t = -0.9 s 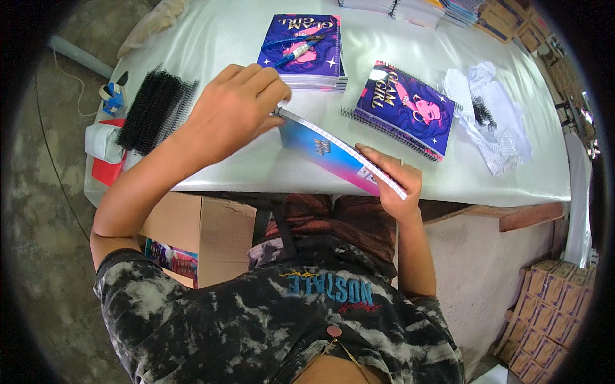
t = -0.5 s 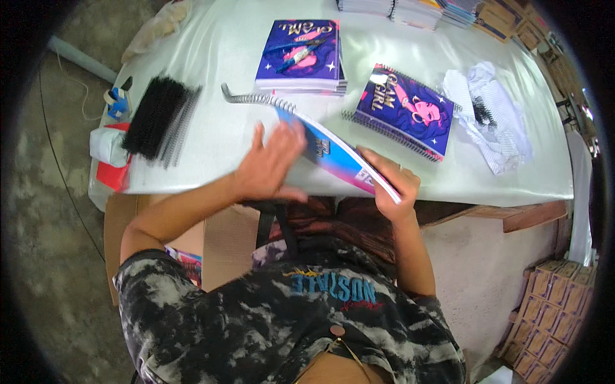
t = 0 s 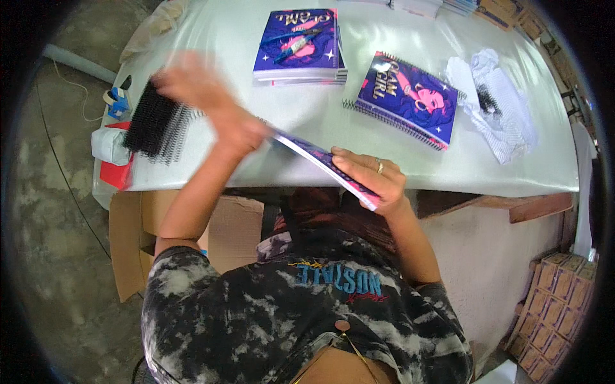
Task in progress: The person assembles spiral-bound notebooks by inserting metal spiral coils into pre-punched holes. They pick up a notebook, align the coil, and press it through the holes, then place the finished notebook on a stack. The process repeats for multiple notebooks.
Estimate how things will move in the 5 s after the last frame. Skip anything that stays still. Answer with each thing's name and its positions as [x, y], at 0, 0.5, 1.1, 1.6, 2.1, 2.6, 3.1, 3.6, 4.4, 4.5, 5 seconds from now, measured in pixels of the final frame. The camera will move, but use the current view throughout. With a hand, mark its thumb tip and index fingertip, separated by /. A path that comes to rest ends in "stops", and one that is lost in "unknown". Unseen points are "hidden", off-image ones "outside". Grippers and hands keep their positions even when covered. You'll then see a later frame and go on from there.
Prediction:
purple Glam Girl notebook: [322, 162] [326, 157] [319, 144] [319, 158] [318, 138] [312, 147] [314, 151] [326, 147] [319, 157] [312, 153] [320, 147]
black spiral coil: [246, 99] [241, 108] [228, 100] [208, 119] [262, 95] [241, 102] [246, 108] [275, 101] [283, 125] [287, 134] [282, 109]
left hand: [286, 148]/[235, 83] [288, 174]/[234, 116] [307, 193]/[278, 136] [307, 154]/[235, 77] [319, 181]/[303, 116] [312, 146]/[292, 82] [312, 199]/[293, 134] [322, 206]/[316, 131] [334, 215]/[323, 145] [338, 182]/[311, 114] [335, 226]/[330, 151]
right hand: [349, 174]/[345, 153] [348, 173]/[346, 154] [353, 169]/[351, 149] [342, 172]/[337, 154] [350, 156]/[348, 136] [342, 158]/[329, 140] [342, 167]/[333, 144] [340, 148]/[331, 129] [329, 161]/[319, 135] [327, 163]/[314, 141] [343, 158]/[336, 134]

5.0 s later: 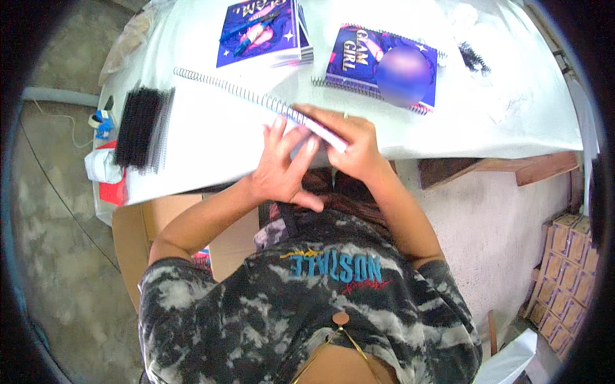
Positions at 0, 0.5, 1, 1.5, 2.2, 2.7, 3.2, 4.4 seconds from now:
purple Glam Girl notebook: [288, 125] [271, 134] [269, 109] [345, 154] [334, 144] [362, 95] [388, 57] [389, 56]
black spiral coil: [245, 94] [223, 110] [246, 90] [379, 124] [364, 118] [427, 120] [379, 85] [376, 85]
pink strip with white labels: hidden hidden hidden [346, 210] [346, 210] [346, 210] [346, 210] [370, 177]
left hand: [322, 205]/[297, 128] [298, 145]/[243, 65] [341, 174]/[282, 109] [333, 103]/[332, 100] [328, 112]/[335, 101] [285, 47]/[262, 14] [339, 55]/[334, 45] [354, 191]/[359, 187]
right hand: [317, 132]/[302, 109] [298, 138]/[279, 116] [301, 141]/[295, 104] [349, 106]/[347, 88] [343, 121]/[349, 110] [439, 77]/[461, 62] [420, 91]/[443, 88] [361, 195]/[363, 188]

